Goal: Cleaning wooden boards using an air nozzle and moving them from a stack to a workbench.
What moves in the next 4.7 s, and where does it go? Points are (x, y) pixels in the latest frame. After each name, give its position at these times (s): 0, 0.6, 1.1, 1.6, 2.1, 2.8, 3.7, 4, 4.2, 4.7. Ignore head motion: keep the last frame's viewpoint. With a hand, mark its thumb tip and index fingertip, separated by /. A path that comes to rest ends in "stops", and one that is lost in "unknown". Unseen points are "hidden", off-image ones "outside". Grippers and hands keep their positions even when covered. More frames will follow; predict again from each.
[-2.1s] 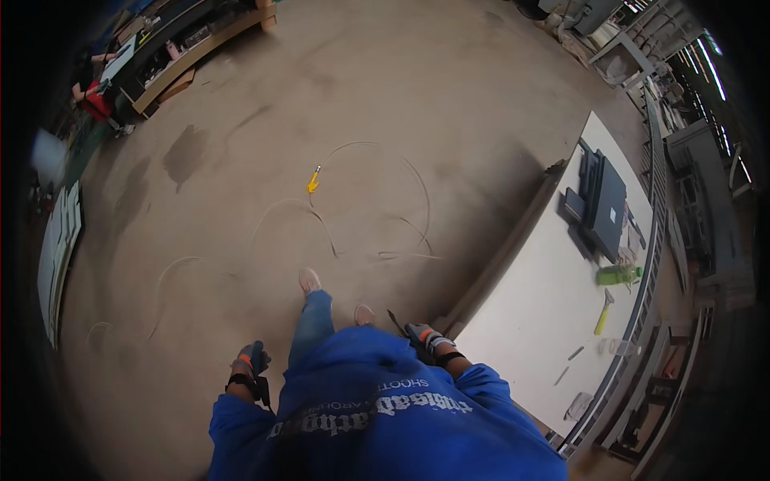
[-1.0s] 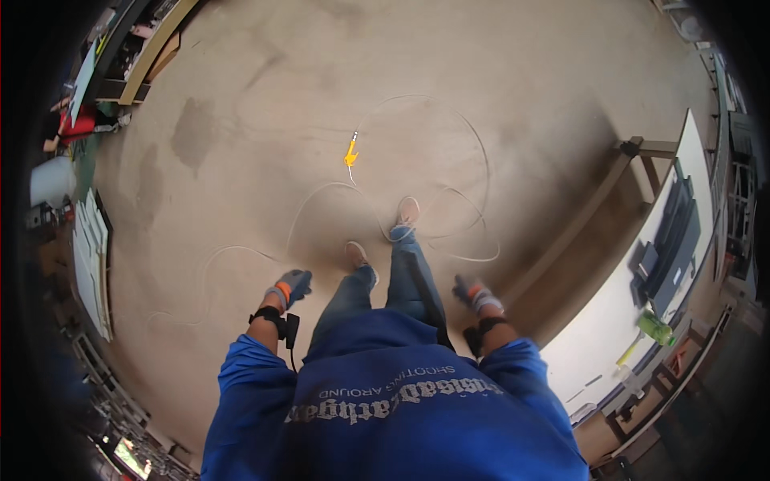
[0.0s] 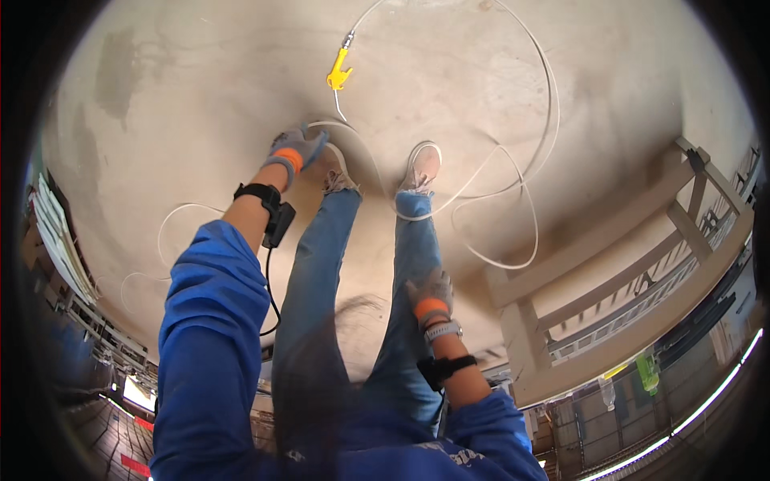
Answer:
yellow air blow gun with hose: (338, 73) (331, 66) (347, 115) (305, 111) (429, 360) outside outside (312, 469) (310, 464) (358, 456)
left hand: (325, 132)/(303, 124) (344, 68)/(324, 67) (356, 106)/(347, 102) (312, 115)/(306, 103) (419, 349)/(439, 334) (363, 474)/(412, 449) (369, 419)/(375, 414) (378, 396)/(387, 386) (376, 392)/(384, 380) (403, 390)/(410, 379)
right hand: (408, 282)/(436, 274) (453, 284)/(472, 259) (448, 283)/(465, 265) (420, 272)/(445, 260) (398, 416)/(414, 342) outside outside (318, 473)/(321, 467) (316, 467)/(318, 461) (364, 460)/(362, 454)

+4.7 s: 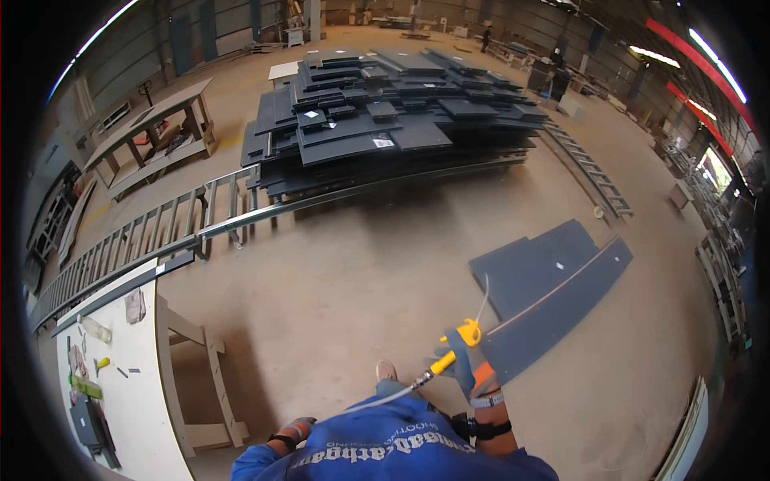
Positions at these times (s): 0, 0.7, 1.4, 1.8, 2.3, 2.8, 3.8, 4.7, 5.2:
yellow air blow gun with hose: (461, 343) (397, 209) (431, 135) (464, 121) (423, 121) (320, 140) (303, 175) (283, 93) (263, 119)
left hand: (322, 428)/(315, 421) (309, 338)/(308, 344) (329, 248)/(320, 262) (353, 208)/(340, 225) (338, 217)/(326, 232) (308, 279)/(301, 293) (285, 261)/(278, 280) (275, 174)/(274, 182) (256, 168)/(258, 178)
right hand: (452, 335)/(452, 334) (384, 203)/(387, 206) (420, 131)/(426, 135) (454, 116)/(460, 121) (414, 121)/(417, 123) (312, 145)/(315, 146) (304, 185)/(306, 186) (284, 99)/(285, 101) (265, 119)/(264, 121)

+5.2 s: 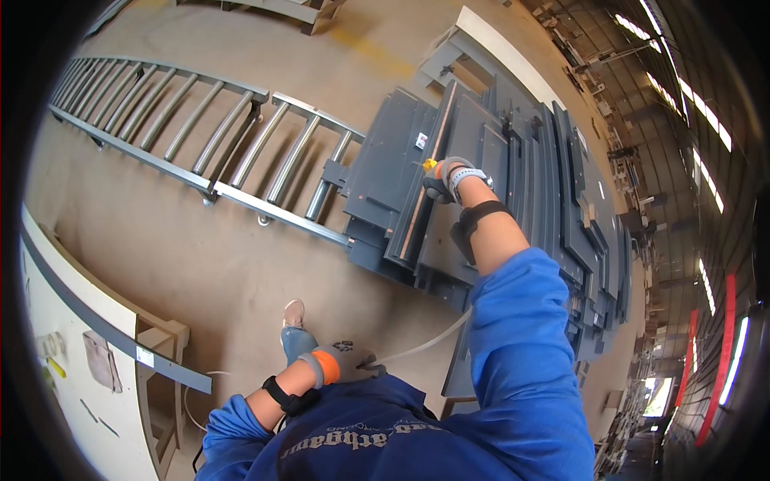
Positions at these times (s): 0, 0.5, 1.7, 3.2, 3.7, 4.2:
yellow air blow gun with hose: (431, 167) (485, 115) (376, 189) (619, 322) (578, 377) (546, 374)
left hand: (375, 374)/(363, 367) (331, 349)/(324, 344) (328, 340)/(323, 339) (372, 362)/(355, 354) (407, 400)/(393, 388) (448, 423)/(442, 410)
right hand: (433, 169)/(428, 175) (478, 119)/(476, 125) (383, 198)/(391, 198) (605, 323)/(602, 333) (566, 384)/(561, 390) (547, 383)/(549, 381)

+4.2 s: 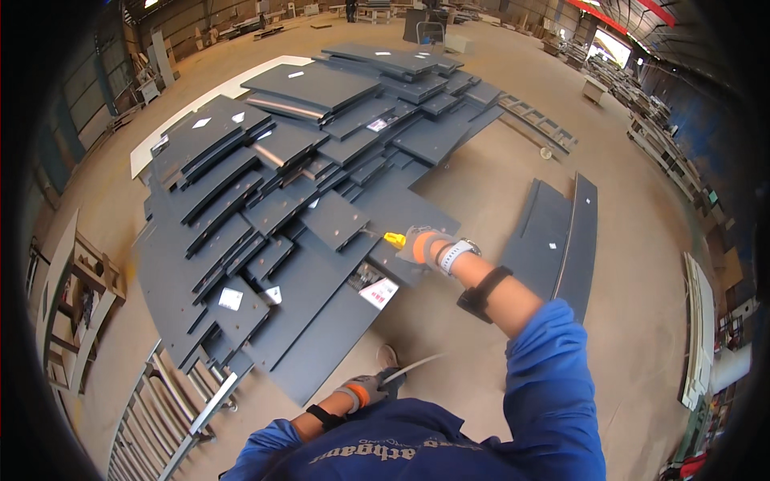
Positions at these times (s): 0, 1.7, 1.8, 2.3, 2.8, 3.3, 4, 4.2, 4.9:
yellow air blow gun with hose: (397, 242) (515, 78) (516, 74) (491, 59) (490, 49) (471, 49) (442, 32) (447, 31) (484, 50)
left hand: (392, 394)/(383, 386) (488, 225)/(481, 228) (488, 223)/(481, 226) (490, 188)/(479, 190) (461, 61)/(443, 52) (440, 65)/(420, 59) (443, 64)/(423, 60) (444, 65)/(424, 60) (452, 57)/(433, 50)
right hand: (408, 246)/(421, 234) (511, 85)/(515, 87) (512, 82)/(515, 84) (491, 68)/(495, 69) (491, 56)/(494, 58) (477, 54)/(479, 56) (448, 41)/(450, 43) (450, 41)/(454, 42) (486, 56)/(488, 58)

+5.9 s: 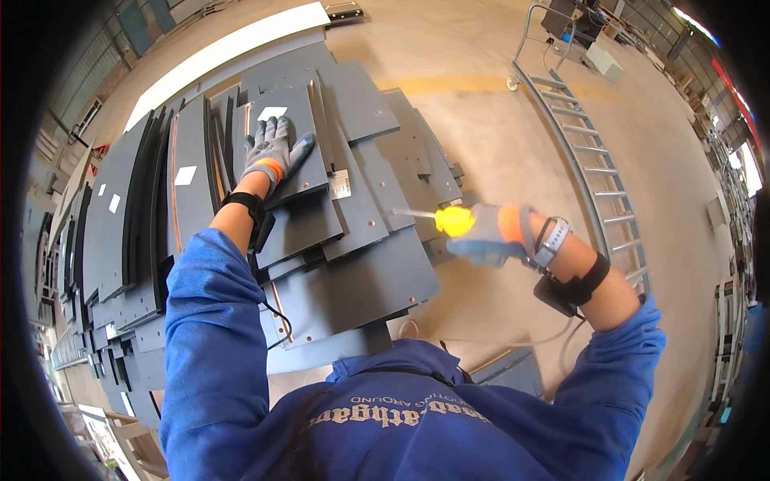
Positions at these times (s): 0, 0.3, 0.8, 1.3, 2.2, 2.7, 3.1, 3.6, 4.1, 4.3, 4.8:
yellow air blow gun with hose: (456, 221) (441, 226) (503, 221) (474, 238) (511, 182) (491, 146) (483, 146) (446, 92) (445, 99) (457, 121) (460, 145)
left hand: (308, 138)/(279, 117) (305, 139)/(277, 118) (310, 135)/(280, 113) (300, 138)/(273, 116) (257, 150)/(246, 141) (372, 117)/(355, 86) (429, 163)/(402, 139) (403, 174)/(367, 159) (400, 179)/(366, 163) stops
right hand: (456, 237)/(471, 237) (449, 247)/(462, 249) (489, 245)/(500, 247) (475, 260)/(484, 263) (512, 195)/(520, 194) (489, 160)/(497, 165) (487, 152)/(495, 154) (447, 104)/(451, 107) (448, 108)/(451, 107) (461, 128)/(465, 126) (462, 152)/(463, 157)

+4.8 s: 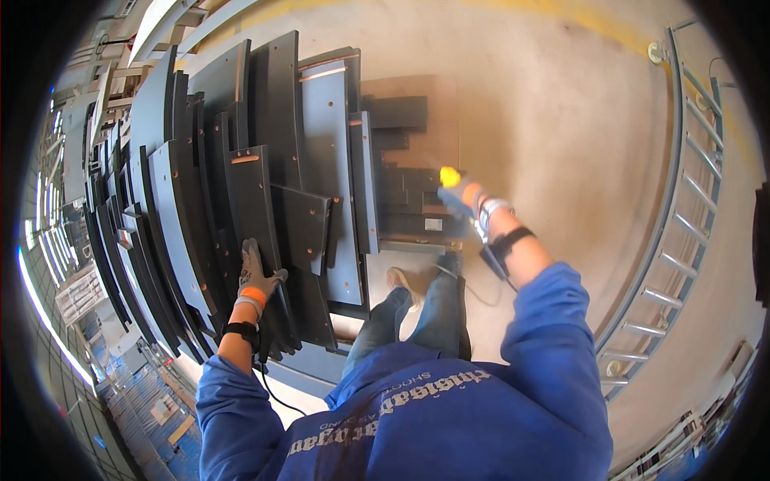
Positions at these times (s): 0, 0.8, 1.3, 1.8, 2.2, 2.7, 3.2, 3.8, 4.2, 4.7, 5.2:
yellow air blow gun with hose: (451, 179) (403, 185) (393, 151) (451, 133) (435, 196) (376, 283) (317, 251) (267, 277) (342, 353) (332, 398) (313, 408)
right hand: (439, 201)/(443, 204) (410, 192)/(414, 192) (388, 159)/(399, 157) (438, 146)/(449, 149) (428, 217)/(438, 212) (377, 298)/(388, 298) (327, 266)/(336, 262) (279, 295)/(289, 293) (350, 364)/(354, 350) (341, 401)/(343, 394) (321, 406)/(319, 403)

